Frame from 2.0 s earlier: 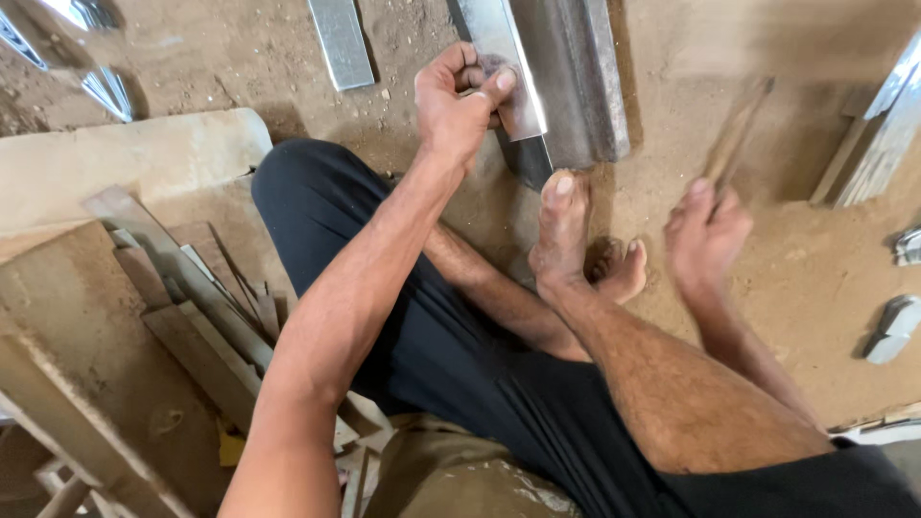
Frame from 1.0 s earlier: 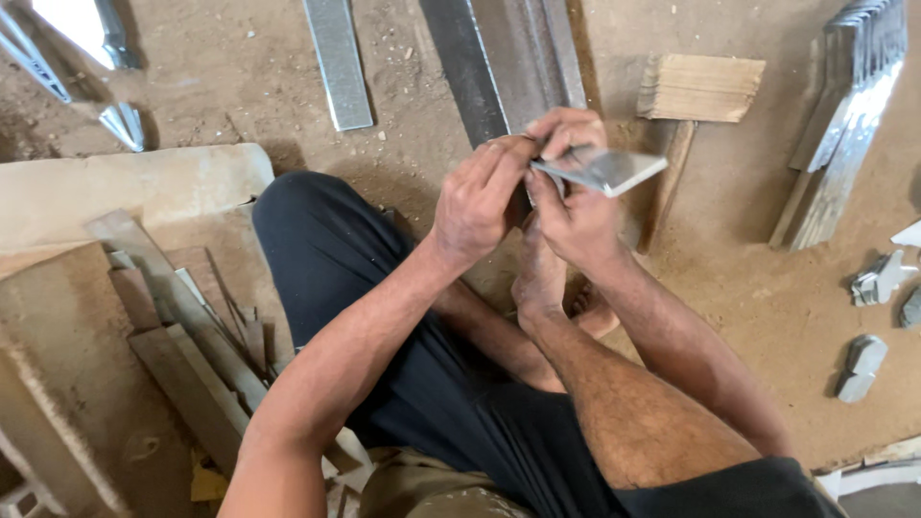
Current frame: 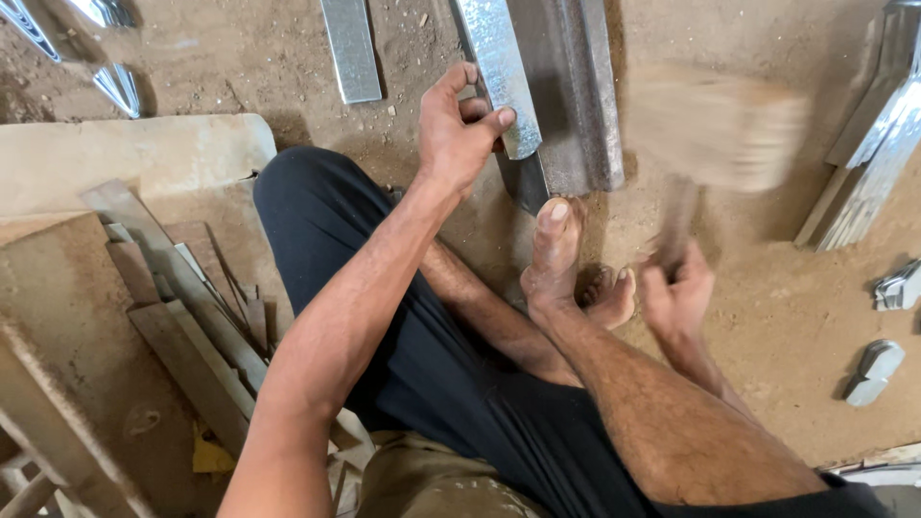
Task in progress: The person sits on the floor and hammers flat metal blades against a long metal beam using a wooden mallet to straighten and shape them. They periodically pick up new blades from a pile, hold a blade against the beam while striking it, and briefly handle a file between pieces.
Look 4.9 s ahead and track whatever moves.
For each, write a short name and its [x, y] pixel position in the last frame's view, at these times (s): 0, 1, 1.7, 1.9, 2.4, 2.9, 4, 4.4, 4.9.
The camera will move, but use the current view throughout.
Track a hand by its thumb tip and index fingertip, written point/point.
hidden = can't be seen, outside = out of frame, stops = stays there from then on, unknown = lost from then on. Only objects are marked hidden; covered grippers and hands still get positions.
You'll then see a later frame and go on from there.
wooden mallet: [705, 151] [697, 148] [694, 97] [665, 34] [767, 140] [914, 295] [896, 333] [801, 178] [886, 224]
metal blade with folded edges: [498, 60] [504, 64] [523, 113] stops
left hand: [511, 113]/[498, 85] [516, 125]/[502, 101] [508, 72]/[490, 53] [502, 47]/[502, 51] [506, 46]/[509, 53] [507, 45]/[507, 54] stops
right hand: [656, 257]/[653, 249] [642, 248]/[650, 231] [677, 205]/[655, 218] [657, 162]/[630, 192] outside/[844, 286] [814, 242]/[767, 236] [743, 259]/[735, 263] [677, 228]/[693, 246] [718, 221]/[713, 233]

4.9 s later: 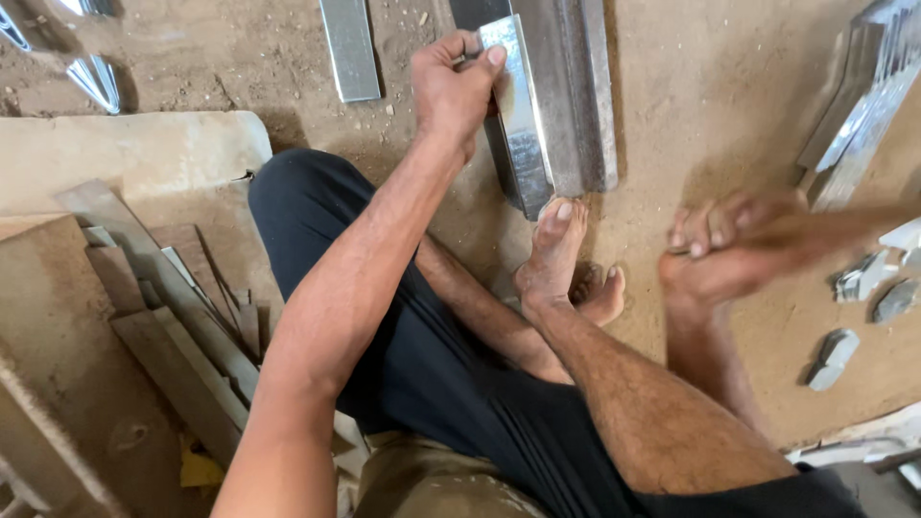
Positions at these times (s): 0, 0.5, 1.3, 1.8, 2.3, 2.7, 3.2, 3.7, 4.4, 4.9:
wooden mallet: [856, 227] [759, 28] [697, 62] [824, 193] [777, 91] [819, 201] [691, 88] [705, 122] [682, 95] [645, 129]
metal blade with folded edges: [517, 112] [516, 115] [510, 113] [503, 79] [504, 78] [504, 81] [506, 76] [671, 167] [510, 12] [510, 28]
left hand: [501, 50]/[497, 61] [500, 50]/[494, 58] [517, 120]/[514, 108] [502, 86]/[492, 77] [504, 86]/[495, 77] [505, 82]/[495, 67] [515, 80]/[503, 70] [565, 175]/[574, 105] outside outside
right hand: [703, 224]/[696, 234] [723, 184]/[674, 199] [650, 170]/[625, 200] [702, 186]/[676, 206] [701, 204]/[674, 210] [737, 212]/[702, 219] [677, 201]/[687, 201] [576, 160]/[592, 146] [648, 184]/[683, 164] [638, 253]/[639, 252]

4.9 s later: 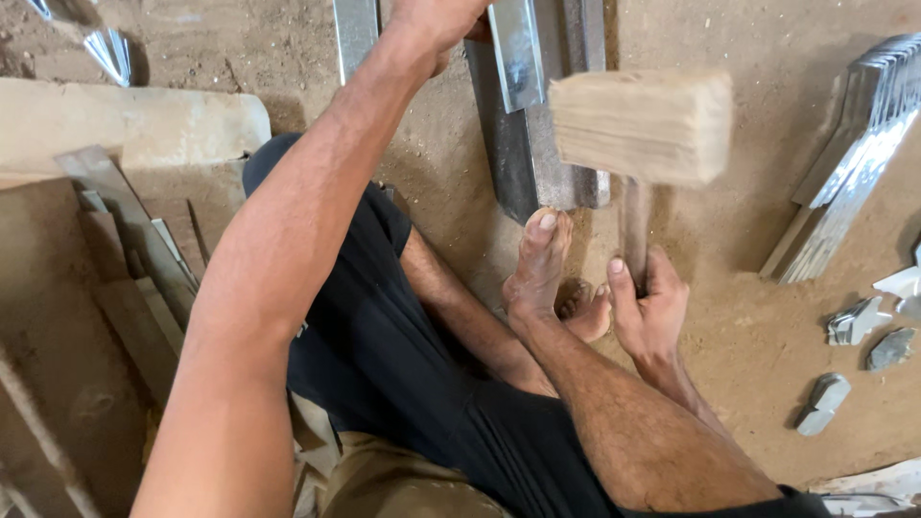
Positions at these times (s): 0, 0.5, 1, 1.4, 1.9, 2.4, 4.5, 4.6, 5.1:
wooden mallet: [639, 147] [601, 132] [661, 170] [684, 88] outside [878, 206] [641, 192] [735, 186] [709, 180]
metal blade with folded edges: [515, 40] [519, 28] [530, 112] [531, 108] [532, 105] [534, 101] [527, 97] [534, 94] [524, 64]
left hand: outside outside [529, 114]/[515, 99] [530, 112]/[517, 98] [530, 103]/[514, 83] [531, 98]/[525, 76] outside/[500, 0] outside/[498, 10] outside/[495, 11]
right hand: [628, 274]/[630, 273] [635, 266]/[646, 263] [641, 271]/[633, 280] [659, 239]/[658, 235] [671, 193]/[671, 179] [637, 197]/[650, 198] [644, 271]/[659, 252] [655, 276]/[668, 263] [837, 370]/[837, 355]

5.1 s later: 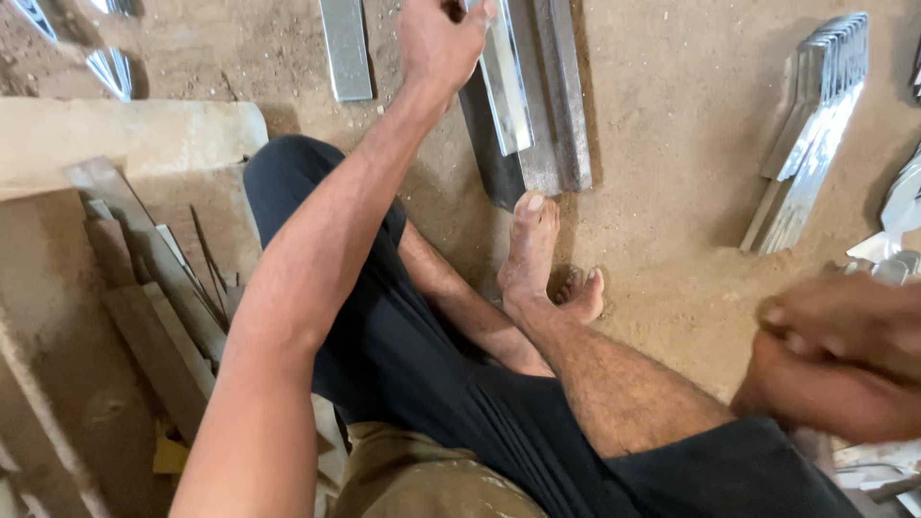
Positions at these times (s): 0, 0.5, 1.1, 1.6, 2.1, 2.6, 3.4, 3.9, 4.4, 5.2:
wooden mallet: [685, 162] [666, 161] [634, 153] [634, 153] [634, 153] [634, 153] [634, 153] [632, 154] [716, 115] [621, 2]
metal blade with folded edges: [504, 65] [493, 41] [485, 121] [478, 112] [471, 101] [524, 103] [572, 46] [399, 75] [424, 62] [441, 59]
left hand: [488, 5]/[473, 17] [491, 4]/[480, 5] [515, 77]/[512, 60] [536, 58]/[535, 36] [513, 86]/[513, 53] [532, 97]/[536, 91] [570, 44]/[580, 26] [412, 66]/[424, 55] [446, 47]/[474, 22] [453, 45]/[490, 7]
right hand: [819, 322]/[817, 308] [638, 235]/[659, 232] [500, 131]/[499, 103] [489, 109]/[487, 87] [499, 116]/[494, 85] [517, 122]/[517, 85] [515, 105]/[524, 88] [632, 177]/[655, 164] [661, 196]/[664, 180] [635, 135]/[620, 133]

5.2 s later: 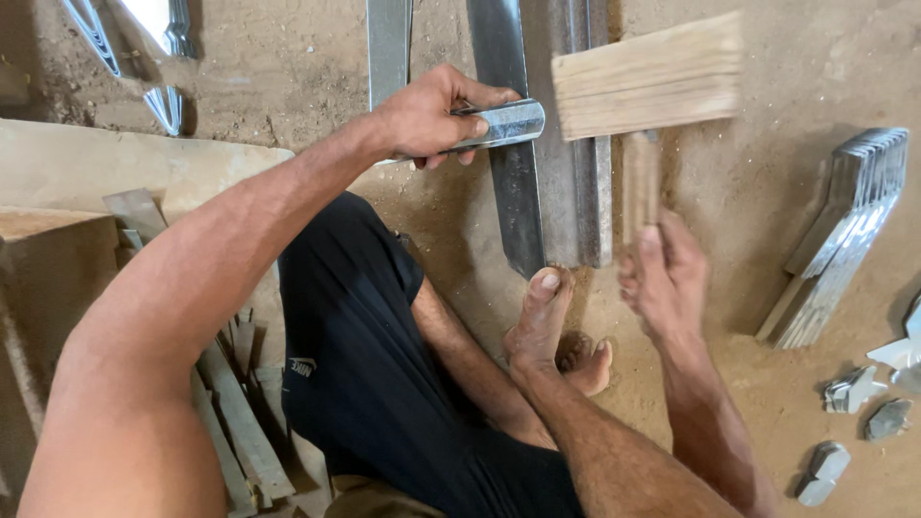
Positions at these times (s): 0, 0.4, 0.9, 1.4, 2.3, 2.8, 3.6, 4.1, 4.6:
wooden mallet: [648, 104] [649, 191] [616, 111] [775, 67] [748, 128] [699, 127] [699, 127] [688, 147] [632, 135]
metal blade with folded edges: [463, 134] [466, 132] [468, 128] [465, 126] [461, 129] [510, 271] [521, 124] [517, 123] [498, 129]
left hand: [477, 123]/[518, 91] [481, 125]/[521, 91] [485, 122]/[520, 86] [482, 123]/[517, 90] [481, 125]/[515, 91] [538, 274]/[554, 262] [490, 133]/[508, 106] stops
right hand: [650, 230]/[634, 224] [634, 267]/[650, 255] [657, 243]/[648, 231] [684, 260]/[668, 244] [669, 221]/[641, 237] [610, 269]/[603, 258] [617, 91]/[608, 90] [665, 243]/[693, 229] [618, 264]/[632, 260]

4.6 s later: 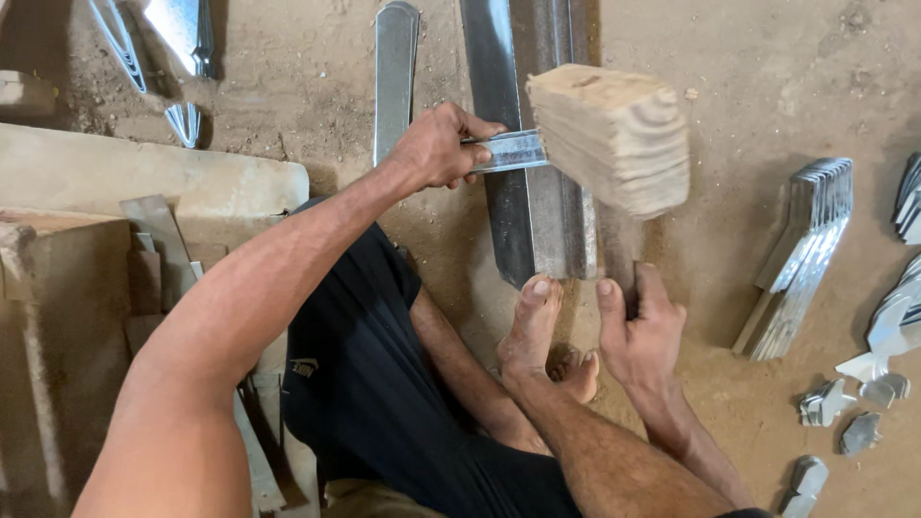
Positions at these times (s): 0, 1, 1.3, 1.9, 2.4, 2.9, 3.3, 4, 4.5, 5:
wooden mallet: [612, 161] [665, 29] [802, 184] [588, 138] [634, 135] [661, 140] stops
metal blade with folded edges: [492, 154] [515, 142] [517, 143] [467, 151] [449, 151] [619, 273] [791, 267] hidden hidden hidden
flat metal blade with rounded tip: [394, 81] [394, 81] [394, 81] [394, 81] [394, 81] [394, 81] [394, 81] [371, 67] [395, 65] [389, 66]
left hand: [484, 156]/[499, 132] [484, 144]/[489, 136] [490, 149]/[495, 147] [423, 156]/[422, 164] [420, 157]/[422, 163] [532, 292]/[553, 285] [462, 150]/[466, 142] [388, 72]/[331, 30] [403, 69]/[367, 35] [408, 75]/[362, 41]
right hand: [602, 276]/[614, 273] [677, 221]/[666, 240] [677, 266]/[671, 262] [610, 251]/[597, 276] [612, 241]/[629, 254] [634, 269]/[635, 254] [789, 229]/[815, 228] [633, 231]/[687, 209] [605, 232]/[600, 221] [609, 236]/[603, 226]

